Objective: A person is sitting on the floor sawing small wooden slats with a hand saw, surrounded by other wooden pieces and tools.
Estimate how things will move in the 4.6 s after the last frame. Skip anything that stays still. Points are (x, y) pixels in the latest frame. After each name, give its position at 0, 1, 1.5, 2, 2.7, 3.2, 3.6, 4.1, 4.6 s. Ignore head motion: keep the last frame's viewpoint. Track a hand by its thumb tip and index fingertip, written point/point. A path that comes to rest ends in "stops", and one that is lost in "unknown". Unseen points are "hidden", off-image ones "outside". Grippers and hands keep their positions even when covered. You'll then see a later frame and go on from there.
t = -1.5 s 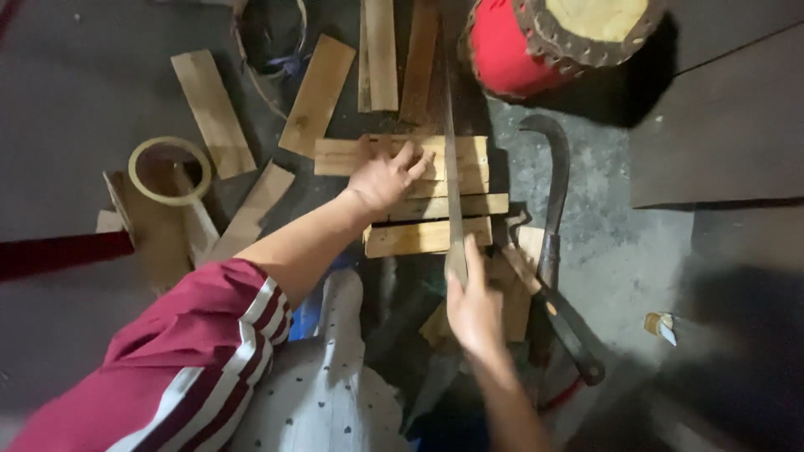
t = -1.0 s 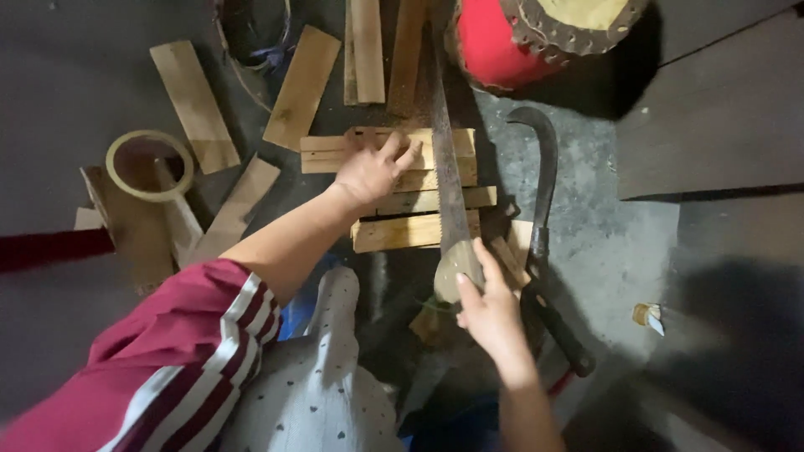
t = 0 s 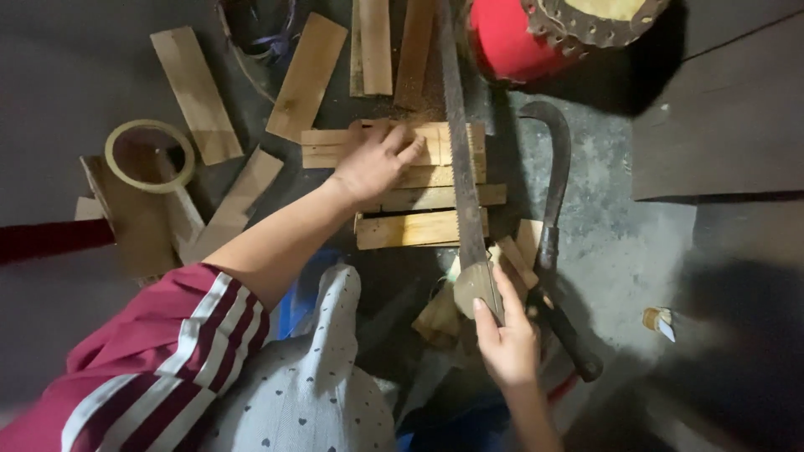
hand saw with wooden handle: (462, 169) (453, 174) (448, 182) (452, 210) (458, 243) (450, 223) (449, 222) (447, 203) (461, 247)
right hand: (480, 311)/(496, 271) (466, 302)/(484, 265) (447, 291)/(466, 254) (452, 334)/(474, 291) (468, 374)/(486, 331) (453, 339)/(473, 297) (453, 355)/(474, 311) (450, 327)/(471, 286) (488, 373)/(499, 333)

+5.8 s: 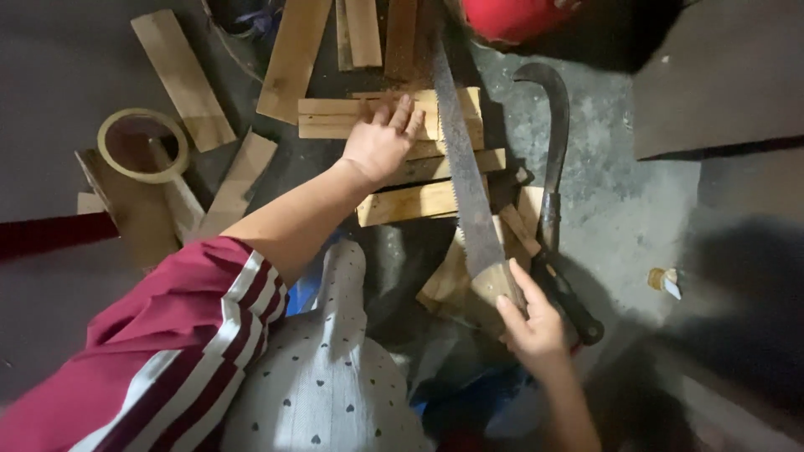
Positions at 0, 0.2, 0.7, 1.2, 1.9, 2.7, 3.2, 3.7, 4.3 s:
hand saw with wooden handle: (467, 186) (488, 165) (461, 209) (458, 216) (454, 190) (447, 150) (453, 158) (447, 156) (447, 98)
left hand: (407, 132)/(421, 107) (406, 135)/(415, 103) (406, 136)/(416, 103) (406, 137)/(418, 102) (404, 135)/(420, 111) (408, 136)/(421, 109) (407, 128)/(417, 99) (404, 138)/(420, 108) (403, 115)/(422, 91)
right hand: (504, 301)/(513, 264) (499, 300)/(520, 264) (474, 346)/(493, 308) (468, 353)/(489, 310) (460, 311)/(475, 271) (449, 267)/(468, 227) (466, 294)/(486, 253) (454, 285)/(470, 246) (455, 186)/(465, 150)

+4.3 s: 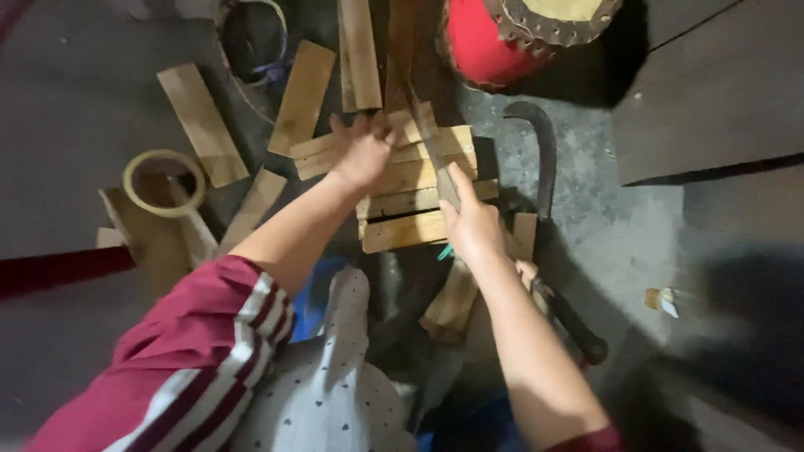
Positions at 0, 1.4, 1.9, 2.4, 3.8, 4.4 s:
hand saw with wooden handle: (425, 129) (485, 163) (460, 183) (444, 178) (447, 203) (445, 193)
left hand: (385, 147)/(401, 124) (368, 142)/(398, 114) (383, 163)/(398, 127) (382, 175)/(383, 137) (387, 172)/(399, 130) (387, 173)/(394, 130)
right hand: (438, 210)/(446, 175) (538, 342)/(555, 296) (498, 333)/(513, 292) (470, 312)/(480, 271) (475, 336)/(485, 295) (471, 316)/(481, 279)

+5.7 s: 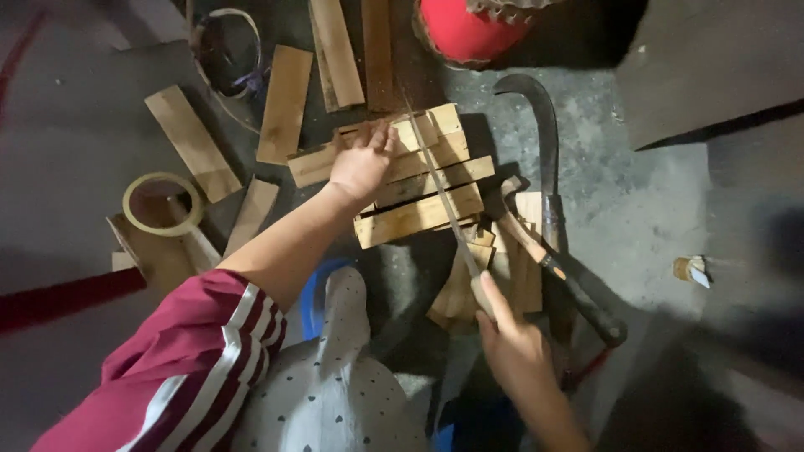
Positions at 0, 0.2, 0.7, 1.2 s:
hand saw with wooden handle: (448, 207) (458, 232) (457, 242) (458, 236)
right hand: (484, 335)/(492, 286) (497, 365)/(503, 317) (498, 372)/(506, 327) (492, 365)/(503, 322)

